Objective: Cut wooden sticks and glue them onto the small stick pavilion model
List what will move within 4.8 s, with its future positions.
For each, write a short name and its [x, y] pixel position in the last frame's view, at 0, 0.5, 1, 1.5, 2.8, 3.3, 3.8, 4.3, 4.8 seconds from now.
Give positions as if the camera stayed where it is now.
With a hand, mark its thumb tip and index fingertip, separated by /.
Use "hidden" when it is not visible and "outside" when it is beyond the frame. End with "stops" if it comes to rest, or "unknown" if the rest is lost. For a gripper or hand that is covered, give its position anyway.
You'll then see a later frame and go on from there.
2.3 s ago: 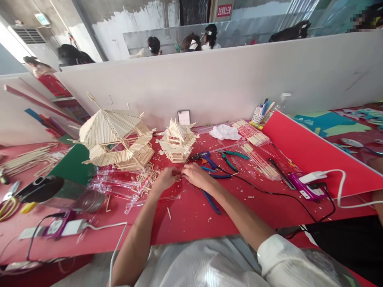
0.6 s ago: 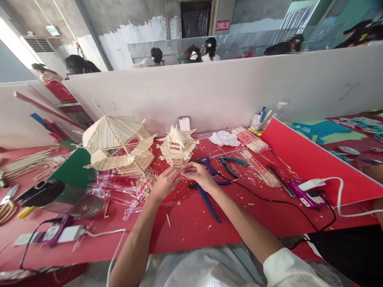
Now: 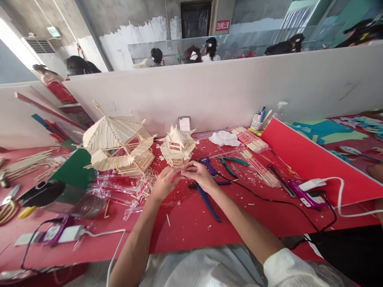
left hand: [182, 176]/[184, 170] [183, 178]/[184, 171] [183, 178]/[184, 172] [184, 179]/[186, 172] [170, 153]/[173, 149] [171, 154]/[173, 150] [168, 155]/[174, 151] [164, 161]/[173, 157] [165, 166]/[170, 157]
right hand: [182, 174]/[185, 169] [183, 173]/[183, 169] [183, 175]/[183, 169] [182, 176]/[187, 170] [193, 148]/[185, 149] [193, 148]/[189, 153] [192, 147]/[192, 153] [190, 152]/[187, 157] [207, 157]/[198, 158]

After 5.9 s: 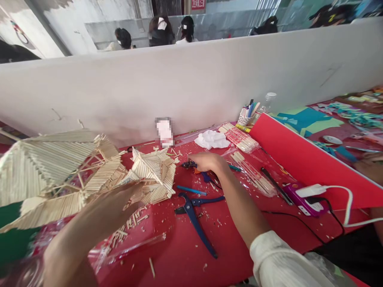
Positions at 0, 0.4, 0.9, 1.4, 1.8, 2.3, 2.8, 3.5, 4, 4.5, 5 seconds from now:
right hand: [199, 169]/[190, 164] [201, 167]/[191, 165] [182, 178]/[177, 182] [178, 183]/[173, 183] [188, 178]/[184, 181] [184, 180]/[181, 180] [172, 187]/[175, 181] [172, 187]/[176, 181] [171, 186]/[176, 181] [172, 187]/[177, 181] [174, 189]/[176, 181]

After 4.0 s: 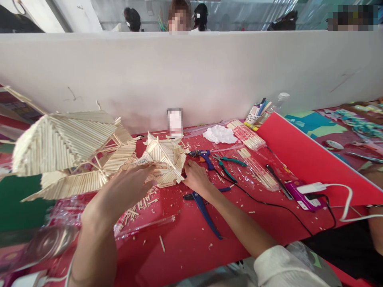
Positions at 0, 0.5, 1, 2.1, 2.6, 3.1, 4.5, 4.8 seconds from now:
right hand: [180, 174]/[184, 170] [181, 175]/[185, 170] [182, 177]/[184, 170] [166, 213]/[168, 212] [140, 203]/[136, 204] [132, 210]/[133, 208] [183, 193]/[178, 187] [176, 198]/[165, 188]

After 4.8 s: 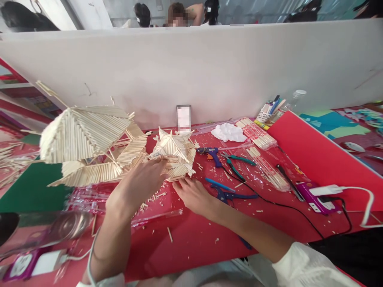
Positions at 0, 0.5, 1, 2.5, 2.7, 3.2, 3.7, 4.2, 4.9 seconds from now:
left hand: [164, 173]/[168, 163] [163, 173]/[166, 164] [158, 195]/[168, 186] [133, 200]/[143, 184] [135, 202]/[145, 192] [154, 202]/[162, 194] [176, 204]/[179, 204] [169, 201]/[171, 203] [141, 198]/[148, 190]
right hand: [184, 192]/[173, 183] [184, 194]/[177, 193] [181, 209]/[180, 212] [187, 178]/[187, 170] [186, 176]/[187, 173] [190, 187]/[189, 188] [179, 203]/[177, 204] [180, 211]/[173, 207] [189, 184]/[182, 184]

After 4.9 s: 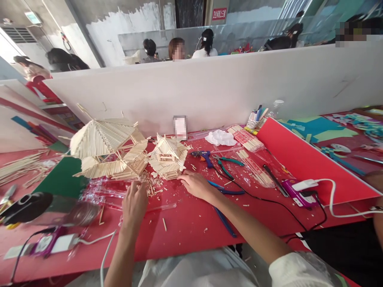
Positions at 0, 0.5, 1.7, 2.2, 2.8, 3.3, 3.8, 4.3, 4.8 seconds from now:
left hand: [142, 190]/[148, 185] [162, 185]/[170, 182] [162, 181]/[169, 179] [158, 186]/[166, 182] [139, 187]/[139, 187] [152, 188]/[158, 183] [156, 189]/[161, 183] [154, 193]/[162, 193] [145, 194]/[157, 188]
right hand: [183, 180]/[177, 181] [185, 182]/[177, 180] [184, 181]/[175, 179] [182, 182]/[175, 181] [181, 180]/[176, 179] [183, 178]/[180, 179] [187, 176]/[186, 179] [196, 167]/[194, 168] [195, 169]/[193, 170]

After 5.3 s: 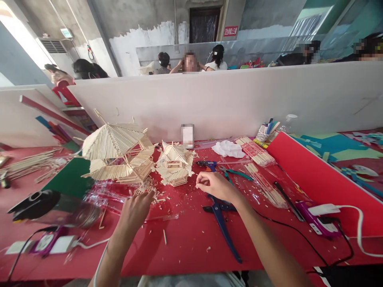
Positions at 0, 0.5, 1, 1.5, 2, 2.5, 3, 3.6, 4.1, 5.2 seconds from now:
blue hot glue gun: [209, 165] [209, 165] [209, 165] [209, 165] [209, 165] [209, 165] [210, 165] [221, 150] [215, 145] [200, 140]
short wooden stick piece: [197, 187] [181, 191] [172, 181] [171, 187] [173, 188] hidden hidden hidden hidden hidden
left hand: [143, 200]/[150, 198] [145, 198]/[157, 194] [148, 193]/[145, 201] [165, 195]/[164, 195] [168, 192]/[172, 192] [165, 180]/[169, 179] [162, 139]/[165, 135] [170, 141]/[174, 141] stops
right hand: [198, 186]/[198, 187] [184, 190]/[183, 191] [172, 181]/[174, 183] [173, 187]/[173, 187] [173, 189]/[174, 190] [193, 175]/[193, 177] [210, 171]/[215, 167] [220, 158]/[227, 157] [208, 149]/[211, 154] [194, 142]/[201, 148]

